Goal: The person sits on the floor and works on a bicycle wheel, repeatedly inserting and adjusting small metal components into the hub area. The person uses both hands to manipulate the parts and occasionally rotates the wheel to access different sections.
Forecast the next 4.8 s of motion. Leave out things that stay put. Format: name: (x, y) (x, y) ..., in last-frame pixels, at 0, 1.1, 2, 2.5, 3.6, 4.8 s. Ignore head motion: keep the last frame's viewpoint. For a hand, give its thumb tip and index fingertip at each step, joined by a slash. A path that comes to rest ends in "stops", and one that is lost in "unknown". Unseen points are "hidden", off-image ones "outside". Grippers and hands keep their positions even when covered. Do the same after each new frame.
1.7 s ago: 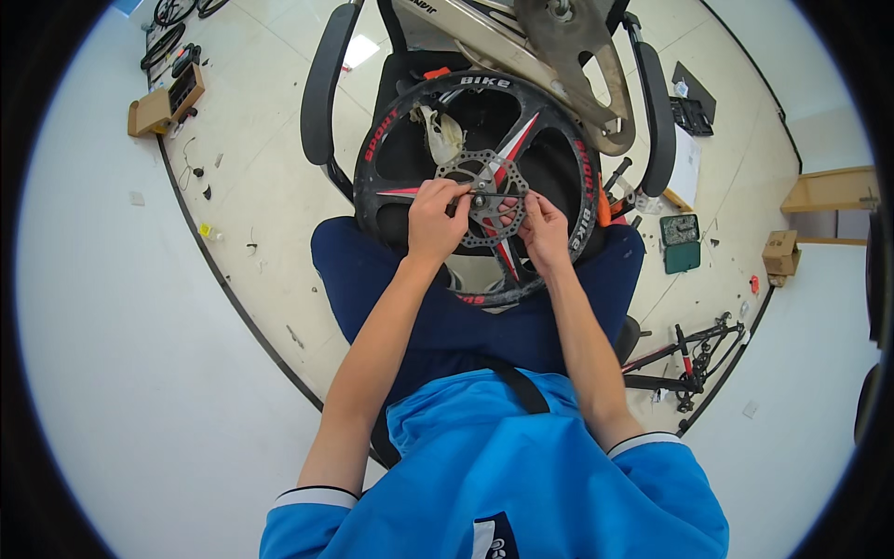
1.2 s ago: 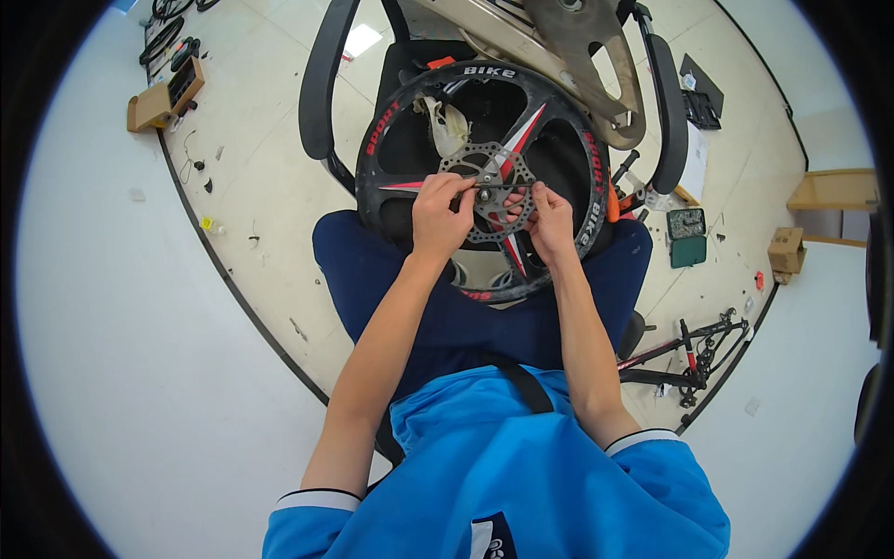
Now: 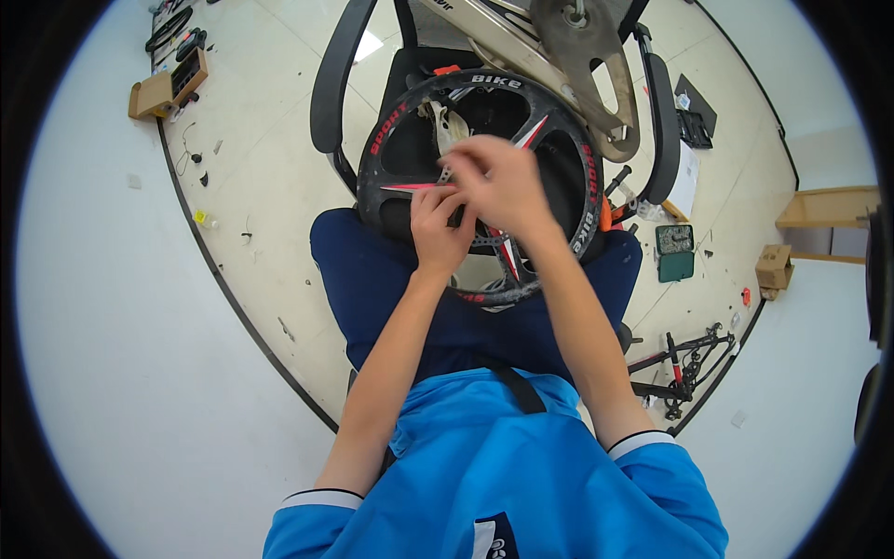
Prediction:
black hex key: (450, 173) (505, 191) (507, 209) hidden hidden (483, 239)
left hand: (472, 203)/(467, 198) (494, 197)/(499, 183) (512, 228)/(515, 217) (504, 202)/(505, 188) (498, 198)/(495, 186) (494, 228)/(495, 216)
right hand: (454, 160)/(452, 153) (490, 194)/(490, 182) (493, 193)/(496, 182) (493, 195)/(494, 183) (499, 198)/(495, 182) (482, 209)/(488, 198)

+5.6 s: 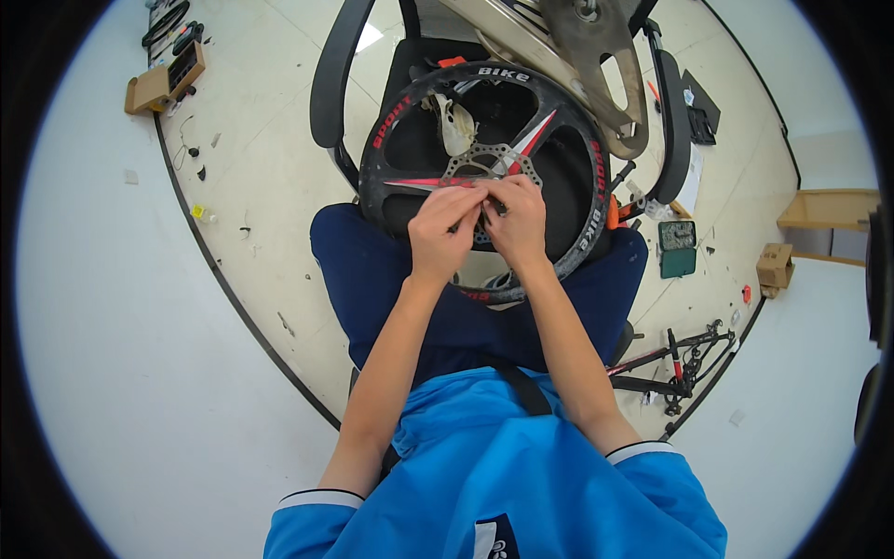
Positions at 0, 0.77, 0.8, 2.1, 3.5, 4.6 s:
left hand: (480, 205)/(481, 190) (481, 203)/(475, 197) (483, 202)/(474, 198) (482, 201)/(477, 192) (492, 201)/(477, 193) (439, 216)/(437, 215)
right hand: (482, 201)/(480, 186) (482, 206)/(484, 185) (481, 205)/(484, 185) (480, 201)/(482, 180) (484, 200)/(486, 187) (531, 223)/(534, 221)

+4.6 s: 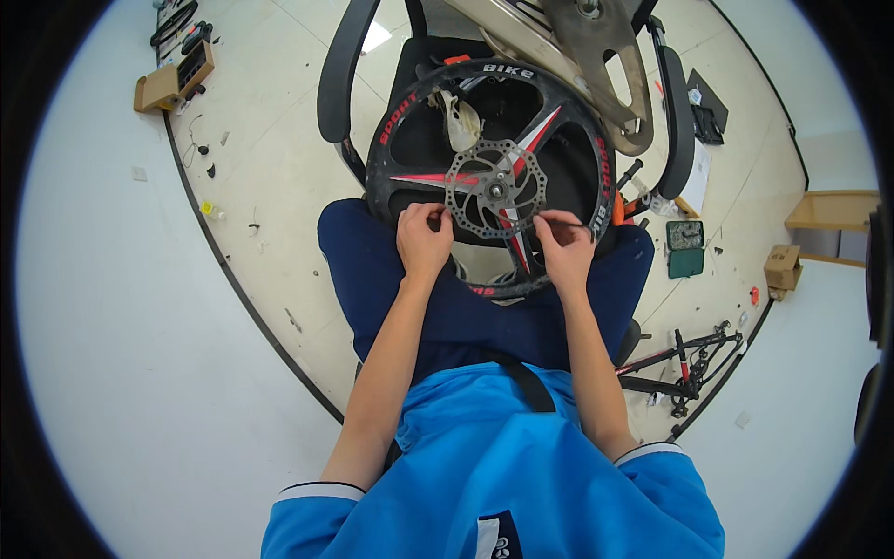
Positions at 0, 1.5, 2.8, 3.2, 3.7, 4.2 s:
black hex key: (566, 224) (508, 186) (427, 201) (434, 211) (443, 213) (442, 209)
left hand: (444, 212)/(442, 211) (515, 181)/(502, 174) (437, 198)/(425, 207) (445, 208)/(434, 217) (454, 209)/(442, 218) (453, 205)/(441, 215)
right hand: (535, 219)/(538, 216) (502, 183)/(502, 169) (504, 183)/(497, 178) (504, 184)/(501, 173) stops

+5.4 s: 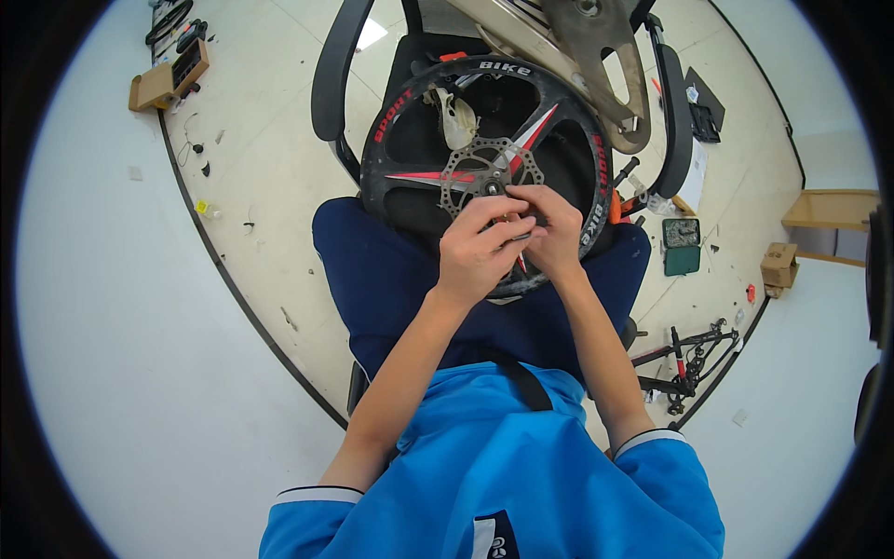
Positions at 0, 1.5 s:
left hand: (530, 235)/(528, 220) (512, 204)/(511, 185)
right hand: (514, 210)/(513, 188) (502, 196)/(500, 176)

